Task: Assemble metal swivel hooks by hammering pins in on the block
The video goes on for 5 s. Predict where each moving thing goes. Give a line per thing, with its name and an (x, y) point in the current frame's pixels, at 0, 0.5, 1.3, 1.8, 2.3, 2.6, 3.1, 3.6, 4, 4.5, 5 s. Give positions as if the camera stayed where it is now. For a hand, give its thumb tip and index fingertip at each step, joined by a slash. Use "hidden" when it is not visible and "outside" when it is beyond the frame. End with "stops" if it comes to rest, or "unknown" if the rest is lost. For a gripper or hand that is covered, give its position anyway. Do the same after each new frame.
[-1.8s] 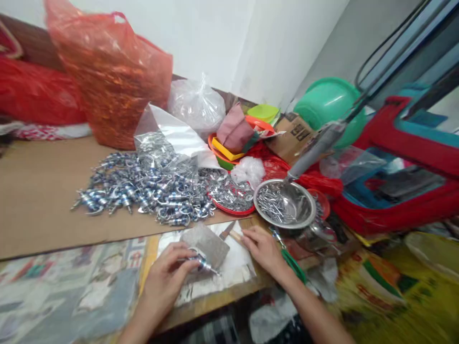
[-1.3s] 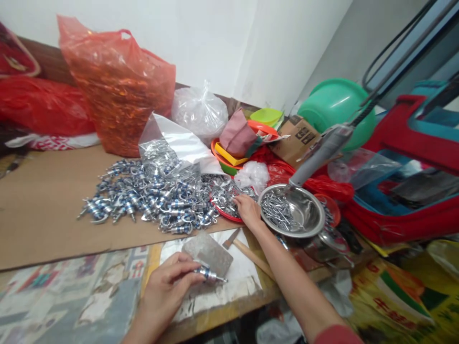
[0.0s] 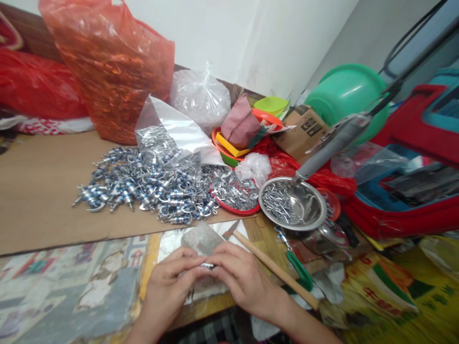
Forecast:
wooden-handled hammer: (270, 265) (270, 265) (270, 265) (270, 265) (270, 265) (269, 263) (264, 279) (268, 267) stops
left hand: (204, 266)/(210, 265) (204, 263)/(204, 273) (201, 258)/(186, 230) (200, 258)/(180, 228) (200, 261)/(181, 228) (200, 261)/(182, 228) (201, 261)/(181, 227) (200, 261)/(200, 255) (206, 261)/(208, 261) (200, 263)/(204, 257) (202, 266)/(209, 263)
right hand: (213, 272)/(203, 267) (224, 275)/(207, 280) (240, 198)/(239, 196) (222, 238)/(219, 241) (197, 253)/(192, 248) (248, 250)/(248, 234) (250, 272)/(232, 251) (254, 258)/(249, 238) (234, 200)/(232, 202) (235, 207)/(231, 205) (211, 261)/(212, 246)

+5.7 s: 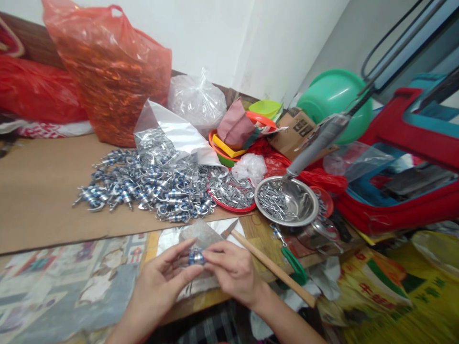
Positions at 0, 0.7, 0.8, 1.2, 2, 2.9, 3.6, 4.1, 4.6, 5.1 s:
wooden-handled hammer: (268, 263) (268, 263) (268, 263) (268, 263) (268, 263) (261, 256) (250, 272) (250, 251) (265, 260) (265, 260)
silver and blue swivel hook: (196, 257) (199, 257) (198, 257) (199, 257) (199, 258) (199, 256) (198, 256) (8, 295) stops
left hand: (199, 261)/(198, 246) (197, 256)/(185, 230) (197, 256)/(185, 230) (197, 256)/(185, 230) (197, 258)/(186, 230) (199, 256)/(187, 230) (199, 257)/(187, 229) (92, 244)/(93, 232) (170, 216)/(172, 218) (203, 261)/(201, 252)
right hand: (210, 266)/(197, 260) (240, 198)/(234, 196) (239, 197)/(235, 198) (236, 198)/(232, 192) (196, 247)/(190, 230) (253, 253)/(250, 246) (240, 262)/(230, 241) (244, 217)/(239, 211) (233, 192)/(231, 191) (229, 204)/(228, 198)

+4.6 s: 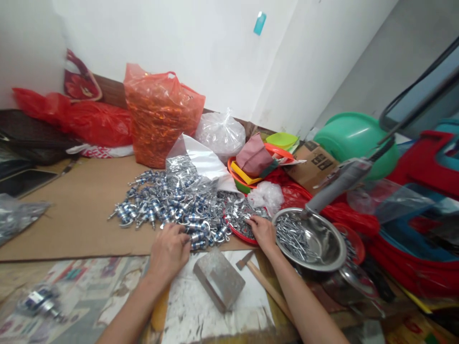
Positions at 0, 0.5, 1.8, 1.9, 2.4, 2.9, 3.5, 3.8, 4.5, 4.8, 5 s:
silver and blue swivel hook: hidden (216, 269) (218, 278) (217, 281) (221, 300) (218, 301) (220, 306) (219, 303) (217, 298) (216, 299) (212, 291)
left hand: (189, 240)/(191, 242) (219, 297)/(217, 286) (213, 277)/(211, 281) (214, 282)/(211, 285) (216, 300)/(215, 306) (219, 299)/(213, 274) (219, 294)/(207, 258) (219, 291)/(205, 256) (217, 293)/(201, 252) stops
right hand: (249, 221)/(247, 219) (246, 234)/(245, 227) (231, 293)/(218, 289) (234, 297)/(220, 293) (237, 323)/(222, 315) (223, 321)/(220, 314) (255, 230)/(249, 231) (249, 226)/(249, 224) (229, 293)/(229, 298) (224, 286)/(228, 300) (222, 289)/(223, 301)

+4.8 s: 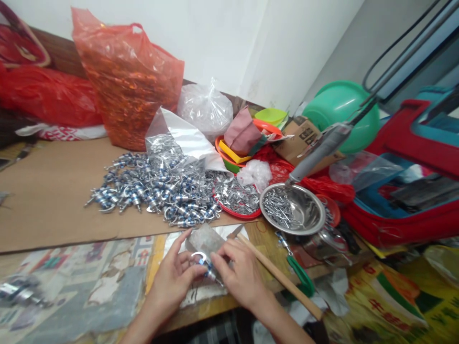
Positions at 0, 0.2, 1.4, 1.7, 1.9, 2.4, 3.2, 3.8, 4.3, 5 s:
wooden-handled hammer: (274, 269) (274, 269) (269, 267) (271, 271) (271, 284) (270, 292) (275, 269) stops
silver and blue swivel hook: (207, 268) (203, 262) (207, 267) (207, 268) (208, 267) (209, 268) (214, 264) (213, 261) (220, 266) (209, 266)
left hand: (206, 263)/(190, 230) (206, 263)/(191, 231) (208, 262)/(194, 232) (208, 262)/(193, 232) (208, 262)/(193, 231) (210, 262)/(193, 230) (209, 263)/(212, 265) (207, 262)/(205, 245) (208, 266)/(214, 266) (211, 270)/(210, 251)
right hand: (214, 256)/(218, 267) (212, 259)/(214, 269) (259, 255)/(257, 245) (264, 268)/(253, 249) (261, 281)/(242, 259) (261, 288)/(240, 265) (232, 201)/(233, 198) (221, 251)/(210, 229) (221, 281)/(221, 255) (216, 277)/(212, 270)

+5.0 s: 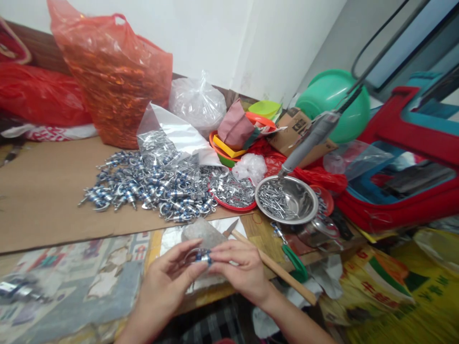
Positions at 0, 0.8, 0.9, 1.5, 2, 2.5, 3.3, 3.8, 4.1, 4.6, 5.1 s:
wooden-handled hammer: (268, 262) (268, 262) (268, 262) (268, 262) (268, 262) (268, 262) (256, 277) (258, 257) (260, 250) stops
left hand: (205, 261)/(203, 243) (207, 259)/(188, 229) (205, 257)/(186, 226) (204, 258)/(187, 225) (203, 258)/(188, 226) (205, 258)/(188, 226) (204, 259)/(188, 225) (203, 265)/(206, 256) (200, 249)/(202, 254) (204, 247)/(200, 232) (204, 255)/(201, 230)
right hand: (209, 266)/(206, 260) (234, 194)/(230, 192) (239, 194)/(237, 192) (220, 246)/(209, 253) (208, 250)/(201, 241) (214, 241)/(209, 235) (252, 270)/(232, 252) (247, 249)/(242, 240) (228, 199)/(224, 196) (239, 194)/(233, 193) (215, 250)/(203, 256)

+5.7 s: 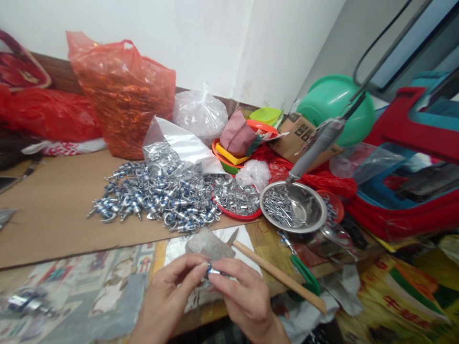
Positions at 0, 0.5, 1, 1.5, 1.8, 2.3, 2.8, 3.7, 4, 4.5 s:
wooden-handled hammer: (275, 272) (275, 272) (275, 272) (275, 272) (275, 272) (275, 272) (271, 269) (266, 264) (260, 265) (258, 261)
silver and blue swivel hook: (209, 271) (204, 268) (209, 271) (206, 268) (207, 270) (208, 273) (207, 270) (154, 266) (125, 271) (42, 285)
left hand: (206, 268)/(210, 269) (207, 269)/(194, 241) (210, 267)/(198, 240) (206, 270)/(192, 238) (207, 269)/(194, 238) (207, 269)/(194, 238) (207, 270)/(195, 239) (156, 265)/(146, 242) unknown
right hand: (221, 284)/(205, 279) (213, 277)/(208, 272) (236, 205)/(238, 200) (242, 201)/(239, 201) (217, 259)/(215, 261) (202, 259)/(198, 259) (254, 258)/(253, 249) (255, 261)/(250, 244) (256, 261)/(252, 247) (236, 204)/(235, 200)

